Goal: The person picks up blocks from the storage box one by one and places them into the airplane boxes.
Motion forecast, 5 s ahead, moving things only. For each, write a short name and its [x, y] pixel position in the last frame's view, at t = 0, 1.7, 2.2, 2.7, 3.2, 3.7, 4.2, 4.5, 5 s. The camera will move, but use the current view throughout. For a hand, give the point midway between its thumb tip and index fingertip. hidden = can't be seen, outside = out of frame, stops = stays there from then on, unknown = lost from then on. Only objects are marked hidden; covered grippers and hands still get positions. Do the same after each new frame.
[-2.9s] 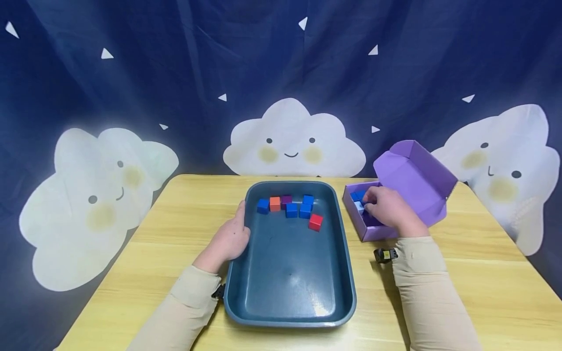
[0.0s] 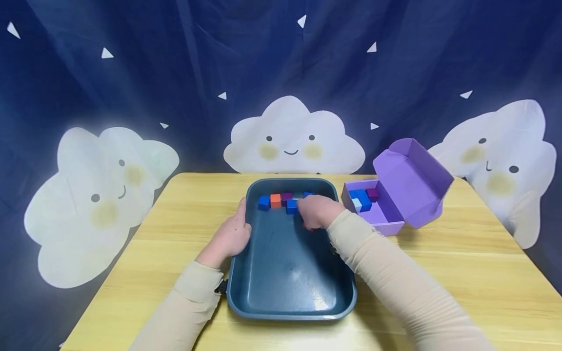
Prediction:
right hand: [305, 221] [375, 193] [369, 194] [372, 203] [369, 203] [365, 211] [355, 188] [333, 182] [301, 196]

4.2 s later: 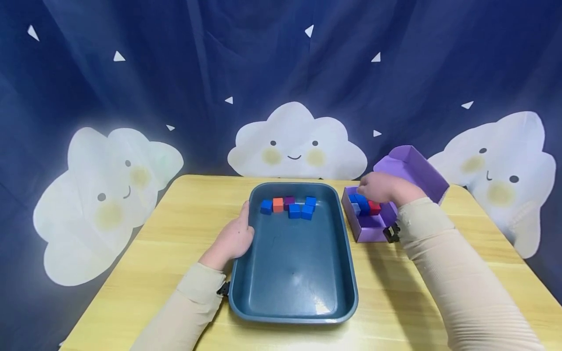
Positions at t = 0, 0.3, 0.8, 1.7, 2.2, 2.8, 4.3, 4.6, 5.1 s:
blue block: [307, 213] [307, 213] [307, 213] [308, 219] [309, 223] [310, 216] [363, 202] [361, 209] [361, 210]
right hand: [357, 193] [337, 187] [305, 200] [304, 212] [306, 218] [306, 209] [362, 202] [358, 209] [357, 211]

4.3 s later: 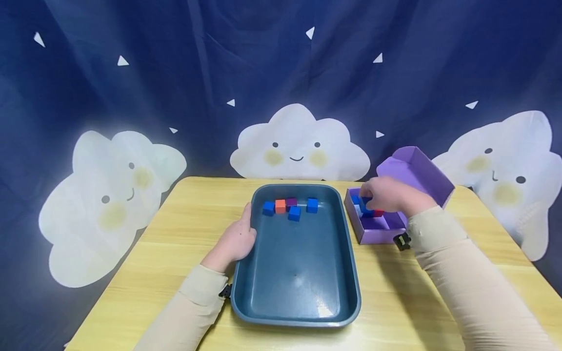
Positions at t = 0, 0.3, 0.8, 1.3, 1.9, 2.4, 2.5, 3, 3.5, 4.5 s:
blue block: [366, 204] [363, 211] [364, 212] [363, 215] stops
right hand: [364, 203] [361, 210] [360, 213] [360, 215] [360, 217] [356, 205] [350, 202] [299, 196] [285, 205] [293, 211]

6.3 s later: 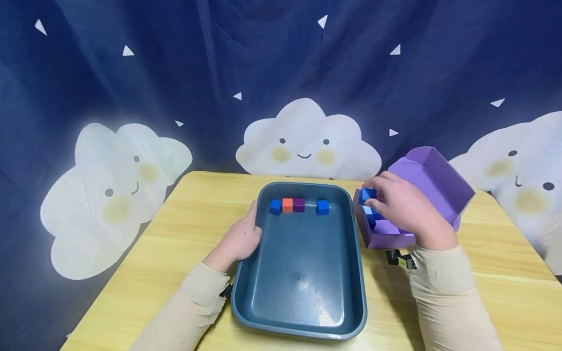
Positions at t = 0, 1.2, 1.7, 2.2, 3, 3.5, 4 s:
blue block: [369, 196] [383, 215] [381, 218] stops
right hand: [364, 196] [382, 214] [380, 217] [379, 218] [364, 204] [329, 201] [319, 210]

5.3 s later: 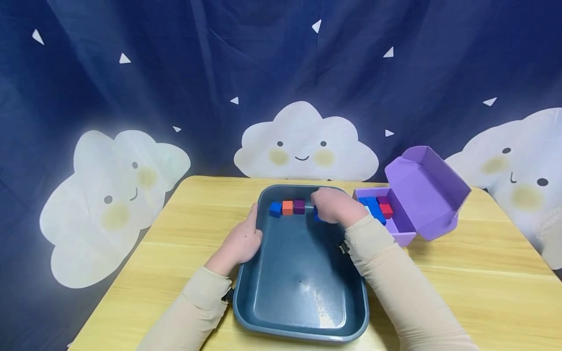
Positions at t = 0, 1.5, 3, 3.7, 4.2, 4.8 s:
blue block: [318, 214] [388, 211] hidden [390, 221] stops
right hand: [317, 210] [390, 210] [386, 211] [378, 207] [346, 199] [297, 202]

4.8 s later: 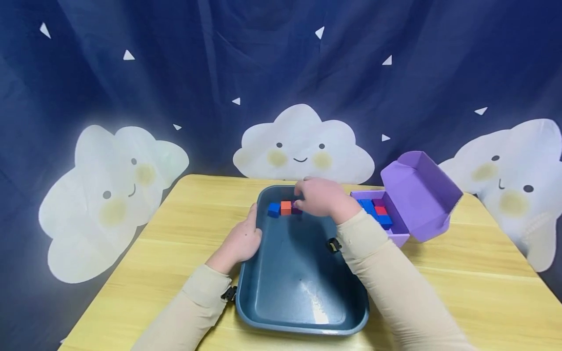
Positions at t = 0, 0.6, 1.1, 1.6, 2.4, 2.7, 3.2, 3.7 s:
purple block: [296, 209] [297, 207] [297, 210] [299, 212] [301, 208] [314, 204] [353, 205] [371, 215]
right hand: [296, 202] [293, 209] [294, 215] [298, 214] [296, 209] [310, 203] [352, 203] [372, 214]

